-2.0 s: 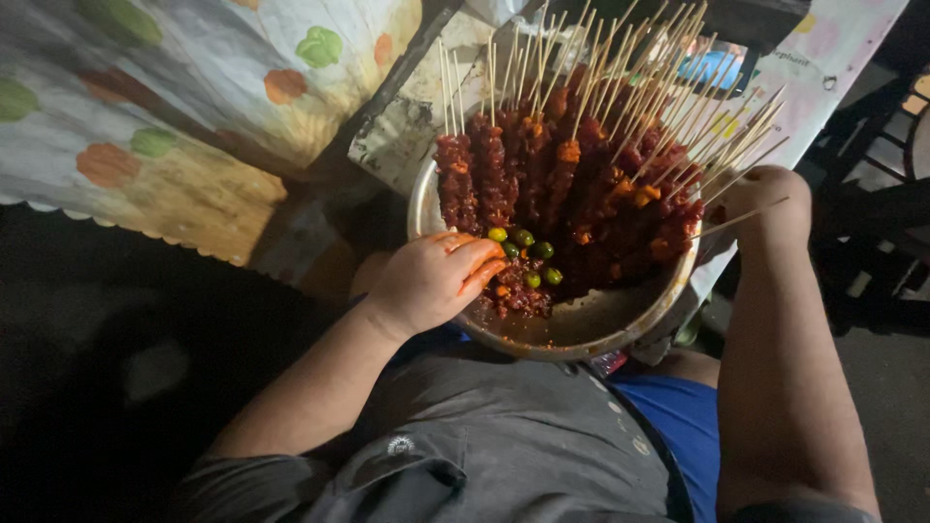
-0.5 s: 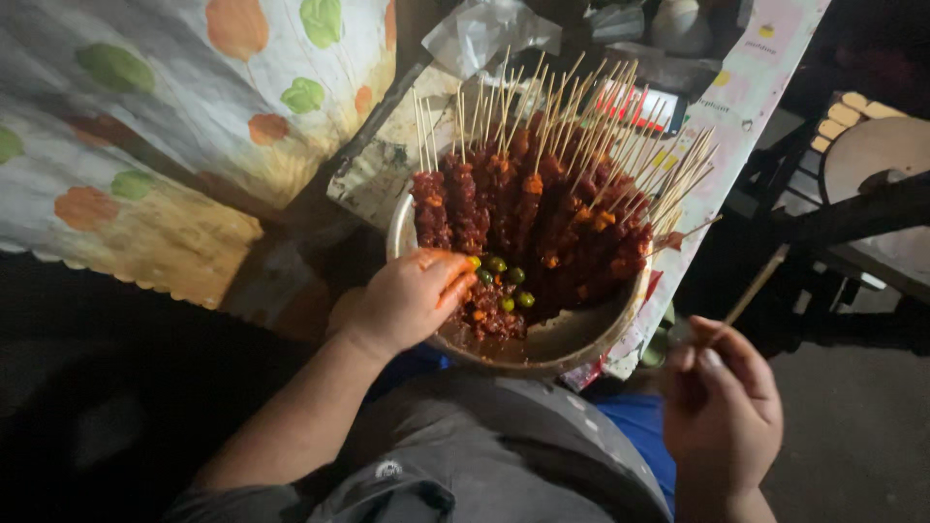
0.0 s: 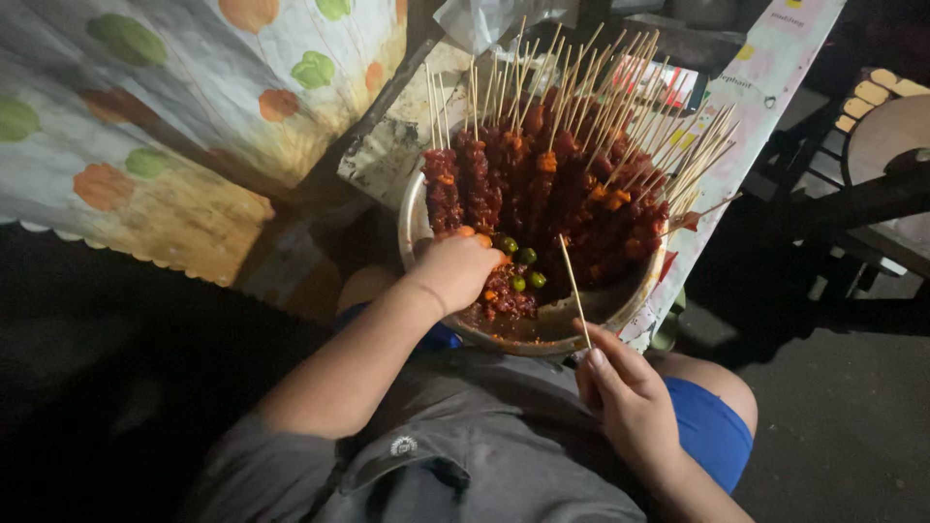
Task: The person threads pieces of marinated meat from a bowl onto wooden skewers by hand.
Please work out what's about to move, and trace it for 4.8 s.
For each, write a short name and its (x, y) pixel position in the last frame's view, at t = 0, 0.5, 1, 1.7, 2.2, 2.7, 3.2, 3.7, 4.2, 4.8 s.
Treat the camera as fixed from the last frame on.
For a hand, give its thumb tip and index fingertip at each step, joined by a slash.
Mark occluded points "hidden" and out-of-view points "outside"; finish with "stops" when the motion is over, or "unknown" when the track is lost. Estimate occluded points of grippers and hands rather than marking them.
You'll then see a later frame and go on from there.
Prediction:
wooden skewer: (575, 292) (571, 285) (552, 298) (550, 306) (550, 304) (551, 302) (558, 299) (547, 306) stops
dark red meat chunk: hidden hidden (489, 237) (501, 240) (510, 244) (512, 239) (506, 238) (515, 240) (521, 245) (533, 255)
left hand: (482, 267)/(490, 268) (459, 269)/(472, 250) (495, 238)/(509, 224) (500, 230)/(507, 229) (501, 247)/(512, 234) (497, 226)/(511, 224) (506, 253)/(516, 230) (498, 225)/(520, 226) (517, 236)/(531, 232) (524, 246)/(543, 245)
right hand: (592, 355)/(574, 327) (595, 357)/(578, 346) (579, 370)/(573, 359) (577, 375)/(569, 369) stops

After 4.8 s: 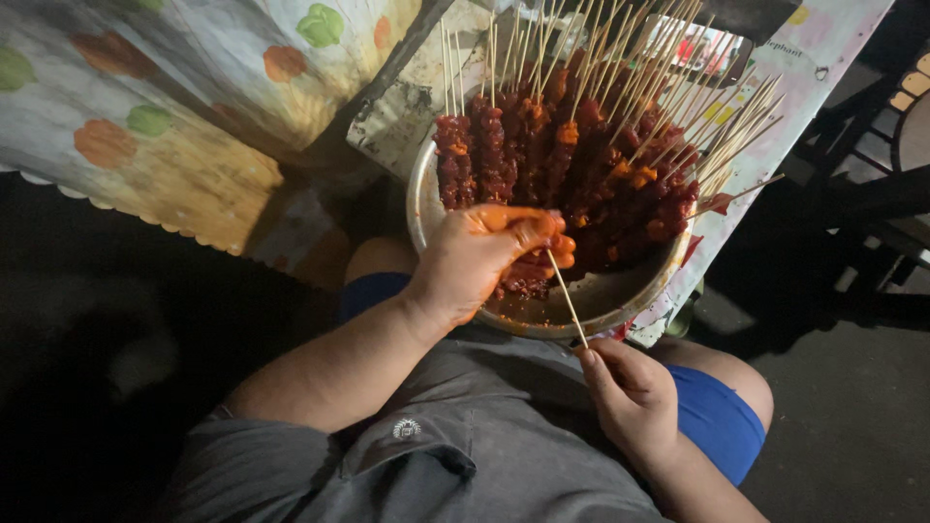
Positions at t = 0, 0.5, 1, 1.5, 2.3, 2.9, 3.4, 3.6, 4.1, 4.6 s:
wooden skewer: (564, 288) (566, 283) (569, 284) (578, 265) (591, 265) (589, 267) (591, 267) (585, 269) (552, 283) (559, 286)
dark red meat chunk: (551, 230) (562, 238) (572, 252) (588, 276) (593, 277) (592, 278) (593, 279) (587, 281) (559, 296) (568, 301)
small orange fatty meat piece: hidden hidden hidden hidden hidden hidden (492, 217) (506, 206) (521, 203) (534, 240)
left hand: (542, 220)/(562, 220) (557, 237)/(574, 234) (571, 256)/(587, 256) (580, 276)/(598, 260) (481, 239)/(486, 231) (485, 234)/(489, 229) (511, 212)/(511, 202) (510, 201)/(523, 197) (516, 178)/(532, 185) (548, 234)/(560, 233)
right hand: (585, 356)/(581, 350) (585, 353)/(583, 344) (586, 354)/(582, 345) (592, 343)/(587, 336) (606, 344)/(600, 334) (605, 345)/(599, 335) (605, 344)/(596, 338) (600, 347)/(594, 337) (580, 357)/(578, 350) (584, 357)/(581, 347)

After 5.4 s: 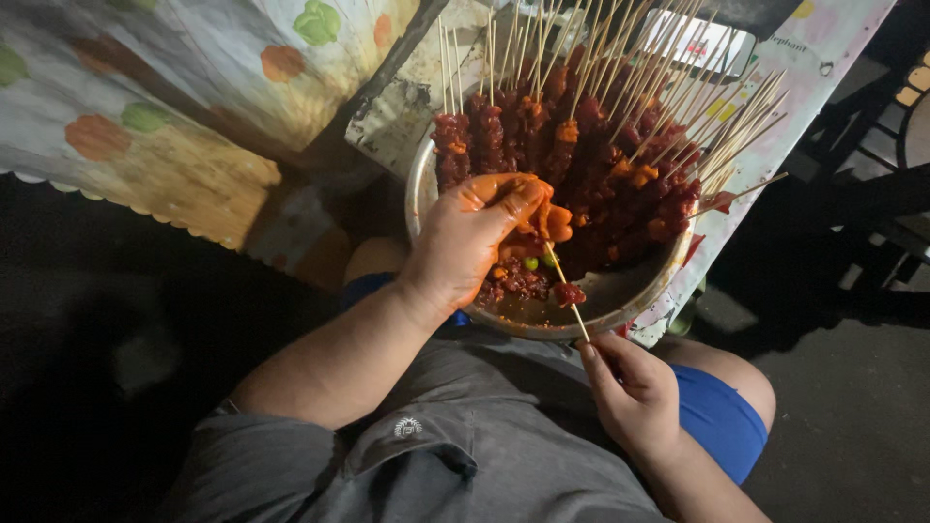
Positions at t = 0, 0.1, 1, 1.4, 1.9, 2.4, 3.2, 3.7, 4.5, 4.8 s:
wooden skewer: (562, 278) (560, 279) (563, 292) (566, 280) (564, 277) (568, 280) (575, 280) (576, 282) (581, 261) (590, 261)
dark red meat chunk: (570, 293) (567, 295) (571, 307) (574, 296) (573, 296) (575, 296) (579, 292) (580, 294) (587, 280) (594, 278)
small orange fatty meat piece: (541, 215) (542, 221) (546, 265) (544, 220) (542, 223) (560, 239) (564, 233) (580, 247) (590, 262) (590, 261)
left hand: (527, 187)/(550, 191) (531, 194)/(554, 194) (545, 264)/(576, 257) (540, 202)/(552, 210) (522, 184)/(536, 188) (549, 221)/(574, 231) (516, 190)/(563, 184) (568, 226)/(598, 248) (568, 262)/(585, 219) (507, 212)/(503, 193)

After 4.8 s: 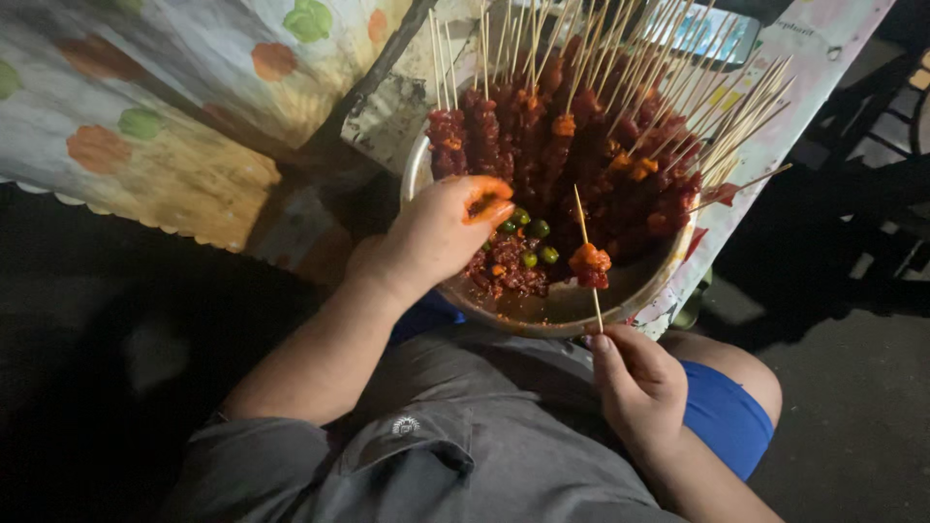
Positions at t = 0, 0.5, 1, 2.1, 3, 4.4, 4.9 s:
wooden skewer: (589, 260) (582, 264) (586, 263) (579, 264) (555, 278) (565, 277) (563, 282)
dark red meat chunk: (593, 278) (586, 281) (590, 280) (585, 280) (564, 292) (572, 293) (574, 300)
small orange fatty meat piece: (589, 260) (582, 262) (586, 261) (579, 263) (558, 275) (565, 277) (568, 285)
long orange and red meat piece: hidden hidden (478, 216) (522, 220) (514, 182) (532, 205) (566, 257)
left hand: (503, 212)/(498, 193) (458, 255)/(457, 251) (474, 223)/(472, 215) (523, 220)/(538, 219) (509, 173)/(523, 175) (521, 179)/(542, 191) (564, 262)/(576, 237)

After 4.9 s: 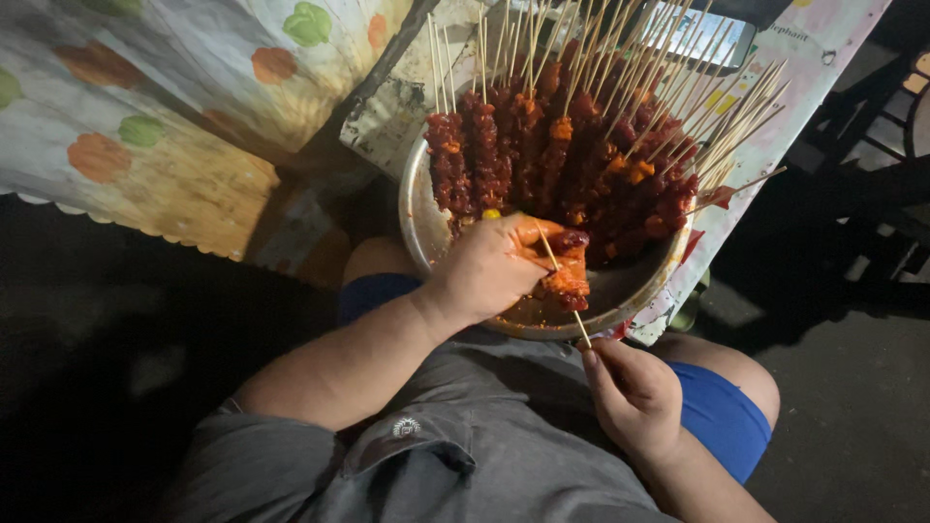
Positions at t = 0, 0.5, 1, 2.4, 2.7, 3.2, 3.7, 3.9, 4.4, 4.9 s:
wooden skewer: (564, 283) (556, 280) (567, 278) (564, 283) (568, 279) (572, 282) (582, 278) (587, 270) (589, 261) (597, 260)
dark red meat chunk: (574, 301) (568, 300) (574, 288) (572, 298) (577, 293) (579, 297) (589, 297) (592, 286) (594, 276) (602, 275)
small orange fatty meat piece: (568, 286) (561, 283) (567, 271) (564, 282) (568, 277) (572, 280) (585, 283) (590, 270) (589, 260) (597, 259)
long orange and red meat piece: (567, 257) (524, 206) (544, 236) (541, 231) (548, 233) (556, 245) (584, 262) (586, 245) (584, 239) (591, 238)
left hand: (564, 263)/(576, 237) (518, 176)/(535, 171) (556, 236)/(555, 218) (535, 189)/(549, 182) (532, 197)/(557, 190) (541, 209)/(574, 212) (585, 249)/(611, 252) (561, 241)/(582, 204) (532, 202)/(540, 179) (477, 258)/(464, 255)
right hand: (588, 356)/(589, 342) (586, 356)/(585, 350) (591, 343)/(591, 335) (589, 355)/(586, 343) (591, 349)/(591, 340) (593, 350)/(596, 340) (597, 351)/(594, 340) (599, 345)/(595, 341) (602, 347)/(598, 337) (610, 349)/(606, 333)

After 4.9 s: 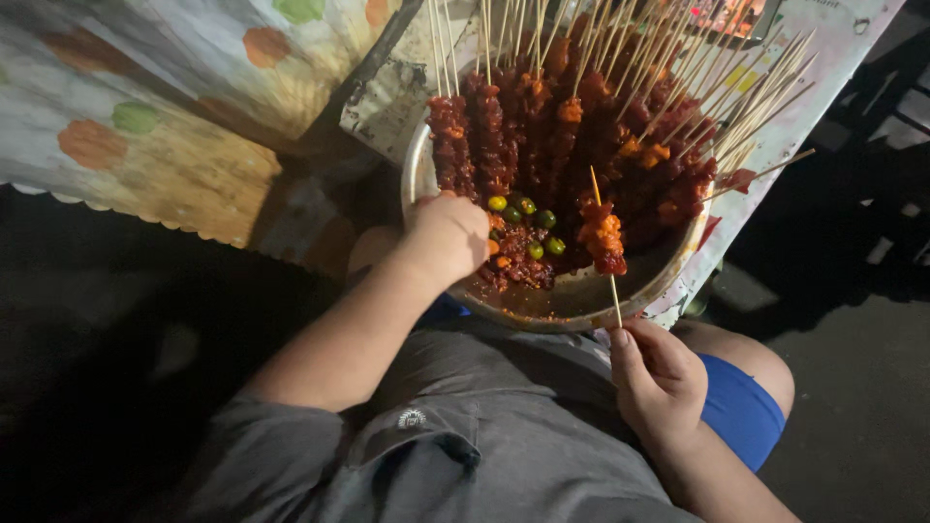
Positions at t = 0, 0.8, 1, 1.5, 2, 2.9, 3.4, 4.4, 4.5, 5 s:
wooden skewer: (606, 248) (592, 252) (565, 268) (565, 272) (569, 275) (590, 256) (589, 259) (562, 271) stops
dark red meat chunk: (610, 264) (598, 269) (572, 281) (571, 283) (574, 287) (596, 271) (594, 273) (570, 284) stops
small orange fatty meat piece: (606, 247) (593, 252) (566, 265) (565, 268) (570, 270) (591, 255) (589, 257) (565, 268) stops
long orange and red meat piece: (600, 225) (588, 232) (557, 247) (558, 250) (564, 254) (587, 240) (585, 244) (557, 253) stops
small dark red meat piece: hidden (504, 181) (518, 185) (523, 193) (543, 218) (580, 220) (578, 225) (547, 237) (550, 235) (554, 236)
left hand: (481, 247)/(468, 243) (501, 180)/(519, 163) (504, 161)/(534, 158) (525, 187)/(547, 177) (529, 193)/(537, 196) (479, 250)/(476, 255) (487, 288)/(481, 287) (507, 177)/(525, 163) (510, 178)/(525, 167) (518, 187)/(535, 174)
right hand: (618, 340)/(614, 324) (609, 341)/(607, 328) (594, 348)/(589, 336) (591, 346)/(588, 336) (592, 349)/(588, 338) (611, 342)/(607, 330) (610, 345)/(607, 333) (593, 349)/(589, 338) stops

